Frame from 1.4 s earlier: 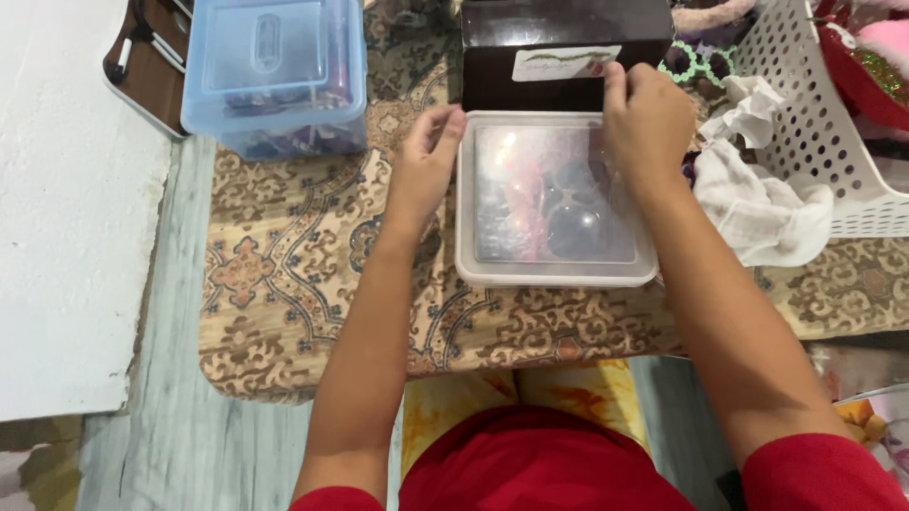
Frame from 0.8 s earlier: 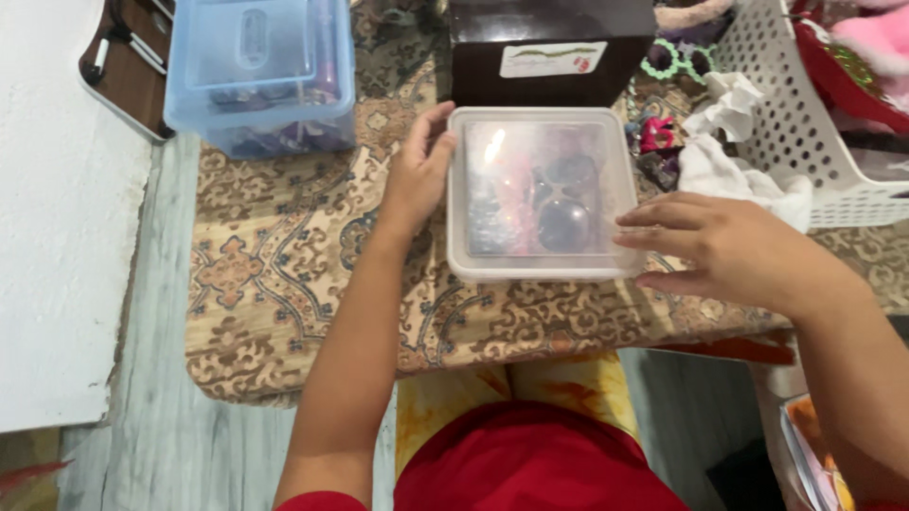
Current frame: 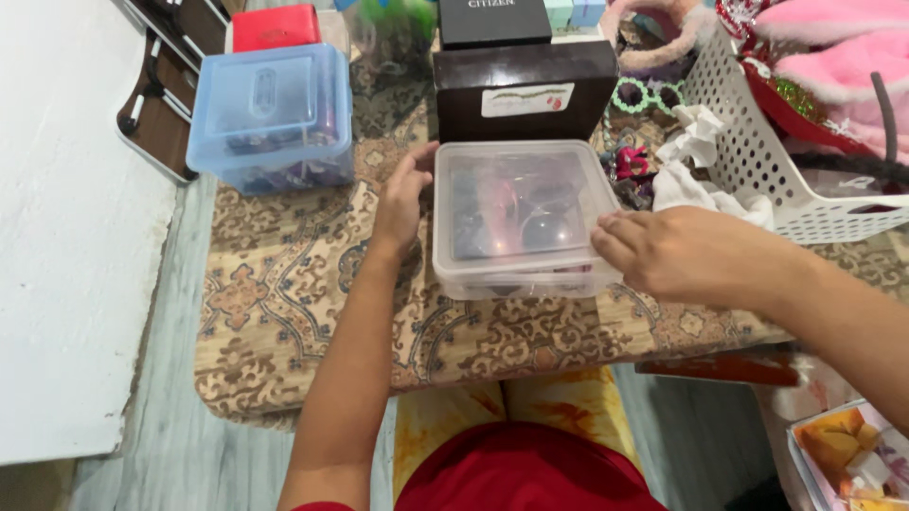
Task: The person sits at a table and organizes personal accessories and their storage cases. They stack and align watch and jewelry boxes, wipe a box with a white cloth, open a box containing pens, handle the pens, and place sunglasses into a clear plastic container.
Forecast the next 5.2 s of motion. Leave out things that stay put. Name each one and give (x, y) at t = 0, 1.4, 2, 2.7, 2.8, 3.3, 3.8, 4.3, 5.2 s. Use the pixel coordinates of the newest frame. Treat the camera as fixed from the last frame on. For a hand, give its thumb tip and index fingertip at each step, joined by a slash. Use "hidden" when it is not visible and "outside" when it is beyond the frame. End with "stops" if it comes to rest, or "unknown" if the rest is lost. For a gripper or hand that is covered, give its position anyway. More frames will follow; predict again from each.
clear lidded plastic container with sunglasses: (524, 213) (530, 223) (537, 226) (534, 235) (527, 231) (538, 215) (535, 215) (534, 217) (526, 215)
small crumpled white wipe: (693, 138) (449, 151) (452, 154) (472, 172) (462, 162) (488, 243) (482, 245) (612, 239) (525, 128)
left hand: (424, 177)/(440, 147) (422, 176)/(435, 155) (434, 179)/(443, 164) (441, 172)/(446, 167) (438, 166)/(441, 162) (441, 163)/(444, 161) (434, 158)/(435, 155) (436, 160)/(438, 157) (425, 160)/(437, 157)
right hand: (643, 256)/(592, 227) (465, 161)/(446, 154) (474, 183)/(448, 174) (484, 208)/(474, 203) (467, 211)/(448, 192) (516, 286)/(496, 289) (507, 302)/(473, 286) (632, 269)/(611, 258) (506, 162)/(493, 152)

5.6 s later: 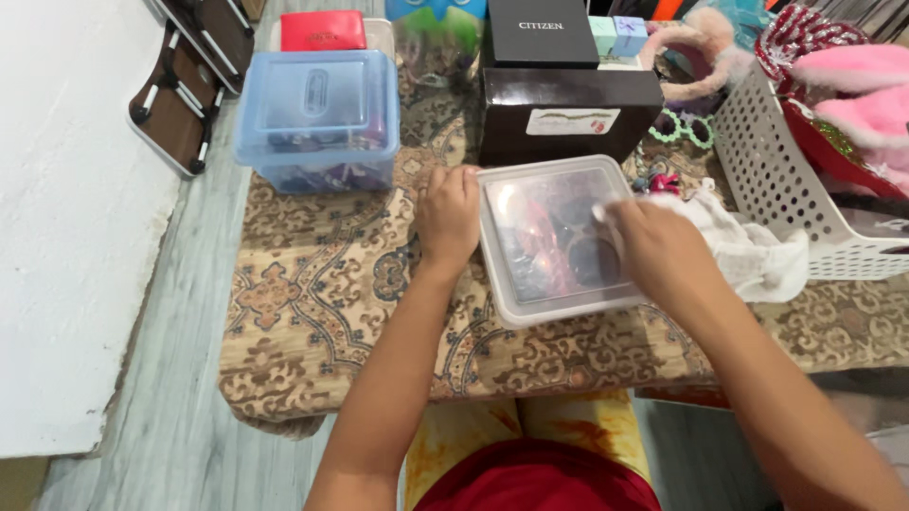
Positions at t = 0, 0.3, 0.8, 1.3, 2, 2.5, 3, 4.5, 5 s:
small crumpled white wipe: (611, 213) (654, 244) (623, 184) (608, 161) (630, 278) (593, 193) (590, 190) (593, 212) (519, 224)
right hand: (609, 227)/(613, 213) (664, 263)/(660, 248) (632, 196)/(621, 192) (618, 165)/(607, 162) (647, 304)/(622, 291) (598, 215)/(585, 197) (601, 200)/(590, 191) (611, 219)/(597, 214) (529, 281)/(495, 261)

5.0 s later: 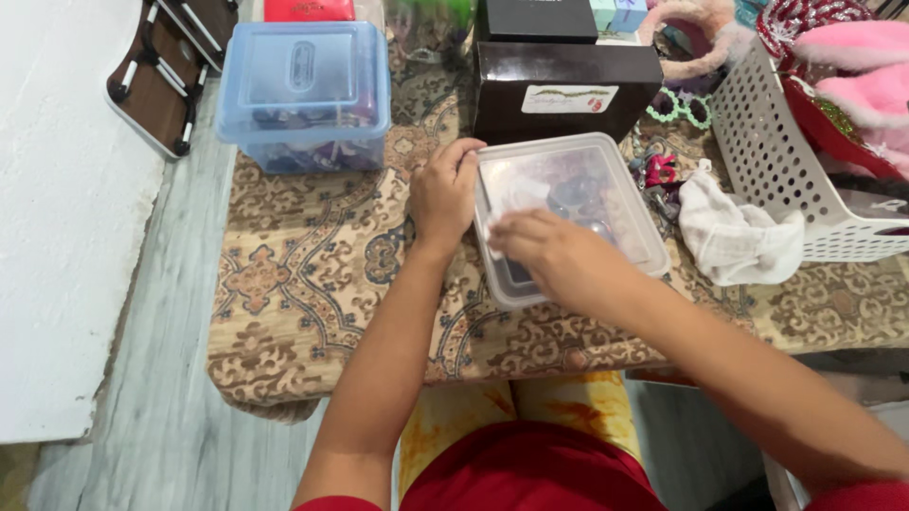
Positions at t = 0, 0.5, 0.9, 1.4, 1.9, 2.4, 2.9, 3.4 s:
small crumpled white wipe: (517, 203) (512, 140) (534, 199) (574, 181) (588, 115) (478, 179) (507, 276) (617, 247)
left hand: (469, 151)/(478, 143) (466, 153)/(472, 144) (467, 152)/(468, 139) (455, 145)/(461, 139) (442, 148)/(454, 135) (464, 142)/(468, 139) (473, 145)/(475, 135) (473, 146)/(477, 137)
right hand: (527, 262)/(493, 241) (508, 180)/(487, 170) (537, 264)/(503, 252) (579, 173)/(572, 170) (552, 158)/(547, 150) (492, 181)/(482, 167) (539, 287)/(520, 274) (623, 252)/(621, 231)

